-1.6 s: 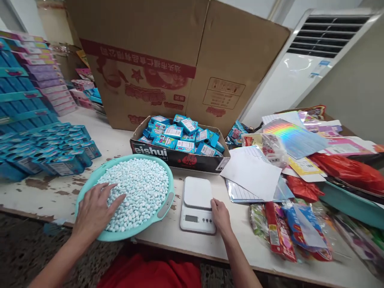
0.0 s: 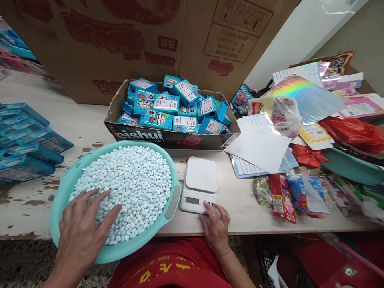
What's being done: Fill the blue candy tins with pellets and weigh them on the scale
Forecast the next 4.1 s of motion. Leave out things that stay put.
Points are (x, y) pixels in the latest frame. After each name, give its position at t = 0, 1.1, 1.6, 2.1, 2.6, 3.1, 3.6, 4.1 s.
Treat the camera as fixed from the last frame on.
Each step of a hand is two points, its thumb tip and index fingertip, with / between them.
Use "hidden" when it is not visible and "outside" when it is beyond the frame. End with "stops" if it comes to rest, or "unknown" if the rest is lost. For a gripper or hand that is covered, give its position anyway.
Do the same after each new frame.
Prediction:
blue candy tin: (187, 92) (187, 92) (178, 90) (202, 126) (165, 191) (172, 201) (153, 198) (143, 188)
right hand: (203, 214)/(204, 212) (222, 146)/(236, 134) (179, 94)/(187, 82) (198, 129)/(193, 115) (158, 197)/(158, 169) (189, 179)/(164, 174) (145, 198)/(153, 183) (131, 196)/(135, 182)

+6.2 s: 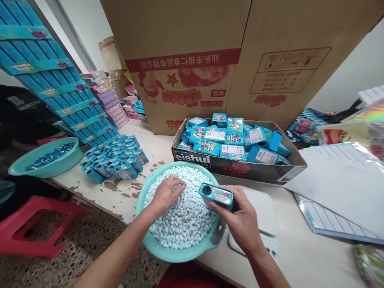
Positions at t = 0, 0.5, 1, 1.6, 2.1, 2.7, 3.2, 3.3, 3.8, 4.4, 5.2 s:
blue candy tin: (217, 198) (216, 200) (194, 199) (191, 194) (194, 192) (196, 191) (198, 189) (199, 189) (197, 188) (194, 189) (222, 195)
left hand: (185, 183)/(187, 184) (191, 192)/(189, 191) (178, 165)/(176, 167) (178, 159)/(174, 167) (184, 158)/(179, 162) (189, 156)/(184, 161) (192, 153)/(187, 161) (193, 153)/(188, 161) (184, 154)/(184, 166) (183, 156)/(181, 168) (182, 168)/(181, 172)
right hand: (211, 200)/(216, 188) (212, 199)/(217, 190) (189, 202)/(193, 192) (185, 197)/(188, 189) (189, 196)/(190, 186) (191, 195)/(192, 185) (193, 193)/(194, 183) (193, 192)/(195, 182) (190, 193)/(195, 181) (188, 193)/(192, 182) (215, 196)/(220, 184)

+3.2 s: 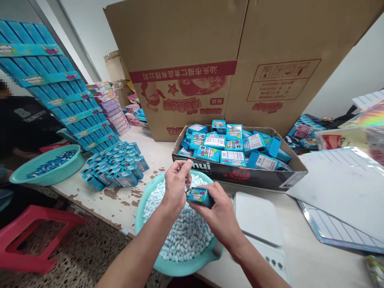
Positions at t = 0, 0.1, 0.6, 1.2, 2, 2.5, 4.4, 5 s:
blue candy tin: (199, 197) (199, 197) (197, 197) (194, 197) (221, 204) (260, 208) (260, 214) (260, 214)
blue candy tin: (254, 142) (254, 142) (254, 142) (254, 142) (254, 142) (254, 142) (221, 205) (194, 200)
left hand: (192, 161)/(187, 168) (193, 160)/(188, 168) (184, 162)/(184, 174) (183, 164)/(182, 176) (183, 176)/(181, 180) (193, 216)/(190, 199) (169, 178)/(173, 180) (180, 166)/(177, 169)
right hand: (193, 201)/(195, 191) (194, 200)/(195, 190) (191, 201)/(195, 189) (188, 202)/(192, 190) (215, 204)/(221, 191) (259, 207)/(264, 200) (216, 202)/(221, 191) (186, 206)/(192, 193)

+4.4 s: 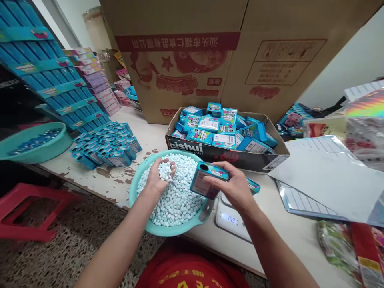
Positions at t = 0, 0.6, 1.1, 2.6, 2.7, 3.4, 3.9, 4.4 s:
blue candy tin: (209, 180) (184, 177) (182, 178) (186, 175) (187, 174) (198, 184) (178, 183) (178, 179)
left hand: (161, 158)/(165, 159) (172, 145)/(169, 148) (172, 145)/(172, 155) (181, 149)/(179, 149) (180, 150)/(179, 150) (184, 173)/(180, 173) (168, 148)/(167, 151) (173, 147)/(170, 150)
right hand: (204, 177)/(210, 168) (177, 182)/(183, 170) (175, 179)/(180, 168) (180, 178)/(185, 167) (181, 178)/(186, 167) (195, 182)/(203, 171) (174, 185)/(180, 174) (173, 183)/(178, 170)

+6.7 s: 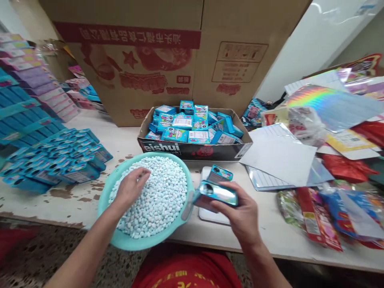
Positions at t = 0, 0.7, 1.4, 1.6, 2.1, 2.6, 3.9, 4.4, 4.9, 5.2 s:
blue candy tin: (220, 175) (220, 175) (177, 174) (175, 174) (201, 169) (222, 178) (222, 178) (176, 164) (100, 164) (103, 164)
blue candy tin: (215, 196) (262, 203) (263, 206) (263, 206) (263, 206) (263, 206) (263, 206) (261, 200) (258, 195) (222, 176)
left hand: (150, 172)/(150, 174) (159, 181)/(158, 179) (147, 166)/(160, 164) (150, 169)/(160, 168) (154, 169)/(159, 169) (158, 169)/(161, 177) (161, 175)/(163, 172) (167, 167)/(165, 152) (107, 161)/(96, 164) (107, 159)/(104, 159)
right hand: (210, 197)/(217, 185) (244, 194)/(263, 186) (177, 177)/(175, 167) (174, 178)/(170, 168) (201, 173)/(206, 163) (223, 182)/(230, 175) (220, 180)/(226, 176) unknown

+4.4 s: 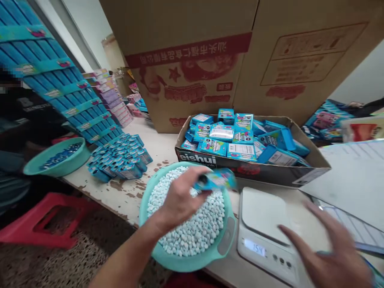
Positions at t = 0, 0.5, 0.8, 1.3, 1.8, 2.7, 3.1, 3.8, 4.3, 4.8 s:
blue candy tin: (215, 181) (144, 165) stops
blue candy tin: (354, 266) (348, 255) (276, 206) (271, 204) (271, 204) (202, 199) (219, 205) (274, 207) stops
blue candy tin: (212, 147) (212, 147) (212, 147) (212, 147) (212, 147) (212, 147) (212, 147) (217, 144) (275, 198) outside
left hand: (208, 187)/(207, 169) (150, 165)/(142, 166) (151, 165)/(148, 164) (195, 203)/(191, 198) (173, 175)/(177, 177) (188, 164)/(189, 173) (188, 169)/(188, 176) (213, 143)/(206, 142) (264, 184)/(249, 185) (269, 196)/(268, 183)

